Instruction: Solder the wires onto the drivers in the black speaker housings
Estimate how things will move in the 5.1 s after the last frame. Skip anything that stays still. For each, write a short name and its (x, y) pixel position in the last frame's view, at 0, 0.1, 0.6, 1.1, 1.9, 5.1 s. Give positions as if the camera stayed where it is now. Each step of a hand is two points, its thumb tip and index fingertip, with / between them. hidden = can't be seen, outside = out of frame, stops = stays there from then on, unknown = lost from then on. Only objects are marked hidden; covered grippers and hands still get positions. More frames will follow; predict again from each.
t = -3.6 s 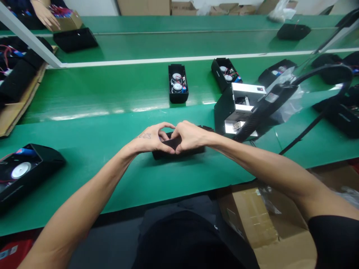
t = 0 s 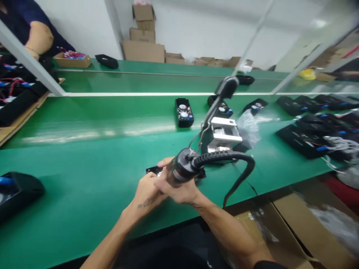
black speaker housing: (175, 176) (170, 175) (174, 177) (173, 175) (172, 175) (156, 107)
black speaker housing: (17, 194) (17, 194) (17, 194) (17, 194) (17, 194) (172, 183)
black corded electric screwdriver: (181, 169) (198, 163) (256, 133) (238, 162) (222, 181) (231, 145)
left hand: (168, 187)/(165, 189) (165, 188)/(167, 186) (179, 192)/(179, 180) (182, 187)/(180, 186) (181, 186)/(179, 190) (134, 193)/(142, 189)
right hand: (153, 188)/(160, 170) (177, 177)/(181, 155) (231, 136)/(237, 133) (207, 164)/(213, 155) (184, 181)/(190, 174) (201, 186)/(199, 180)

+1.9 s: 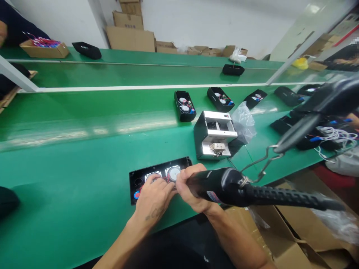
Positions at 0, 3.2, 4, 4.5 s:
black speaker housing: (161, 180) (141, 101) stops
black speaker housing: (7, 202) (165, 186) (166, 184) (172, 181)
black corded electric screwdriver: (216, 185) (226, 143) stops
left hand: (174, 188)/(172, 192) (119, 202)/(128, 197) (160, 204)/(157, 182) (158, 200)/(162, 191)
right hand: (174, 186)/(180, 178) (196, 186)/(193, 180) (172, 183)/(165, 176) (176, 193)/(170, 198)

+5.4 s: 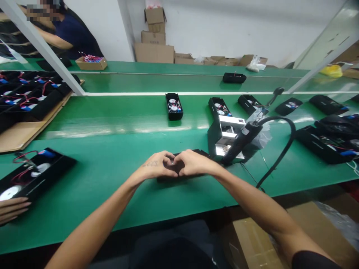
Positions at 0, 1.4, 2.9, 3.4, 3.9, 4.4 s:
black speaker housing: (182, 165) (182, 166) (183, 166) (184, 171) (183, 173) (181, 175)
black corded electric screwdriver: (242, 140) (242, 140) (242, 140) (242, 140) (242, 140) (252, 147)
left hand: (177, 177)/(170, 173) (176, 175)/(169, 168) (177, 177)/(170, 168) (174, 183)/(179, 170) (176, 183)/(179, 178) (179, 187)/(179, 180)
right hand: (181, 176)/(176, 171) (178, 177)/(175, 168) (177, 176)/(173, 170) (181, 181)/(174, 179) (232, 155)/(249, 145) (240, 146)/(244, 145)

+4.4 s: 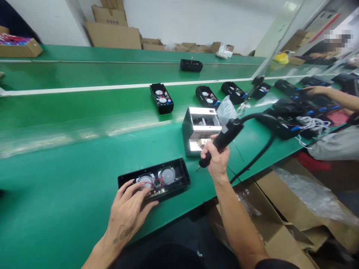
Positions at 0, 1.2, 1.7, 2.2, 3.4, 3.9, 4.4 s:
black speaker housing: (154, 183) (161, 179) (163, 180) (160, 178) (158, 171) (163, 170) (160, 168)
black corded electric screwdriver: (221, 143) (227, 162) (250, 157) (275, 150) (178, 163) (185, 165) (195, 167)
left hand: (153, 197)/(151, 190) (162, 191)/(154, 190) (162, 193)/(154, 191) (161, 190)/(152, 190) (163, 184)/(162, 176) (159, 185)/(164, 175) (163, 180)/(159, 179)
right hand: (211, 142)/(215, 139) (186, 169)/(193, 157) unknown

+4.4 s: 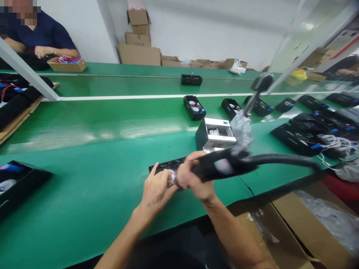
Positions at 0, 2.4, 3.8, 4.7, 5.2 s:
black speaker housing: (173, 171) (162, 111) stops
black speaker housing: (20, 187) (83, 186) (175, 183) (180, 187) (181, 186)
black corded electric screwdriver: (216, 165) (230, 145) stops
left hand: (178, 180)/(174, 179) (105, 196)/(104, 185) (164, 193)/(159, 180) (165, 203)/(168, 185) (164, 202)/(169, 197)

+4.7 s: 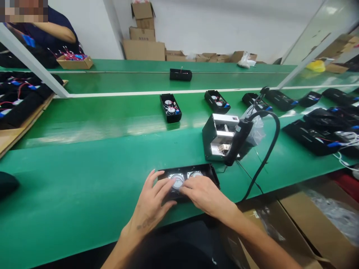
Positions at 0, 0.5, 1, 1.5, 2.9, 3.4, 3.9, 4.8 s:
black speaker housing: (188, 183) (189, 182) (190, 182) (190, 175) (181, 172) (189, 180) (187, 182) (185, 175)
black corded electric screwdriver: (238, 141) (238, 141) (238, 141) (238, 141) (238, 141) (238, 141) (249, 149) (269, 157)
left hand: (173, 197)/(175, 180) (171, 197)/(177, 192) (174, 195)/(177, 191) (179, 191)/(178, 184) (179, 179)/(171, 173) (175, 194)/(175, 192) (173, 193)/(175, 194) (180, 187)/(180, 186)
right hand: (186, 191)/(185, 194) (187, 197)/(182, 198) (189, 198)/(178, 195) (183, 189)/(178, 185) (181, 180)/(182, 173) (217, 155)/(222, 143) (230, 150)/(236, 144) (217, 168)/(230, 146)

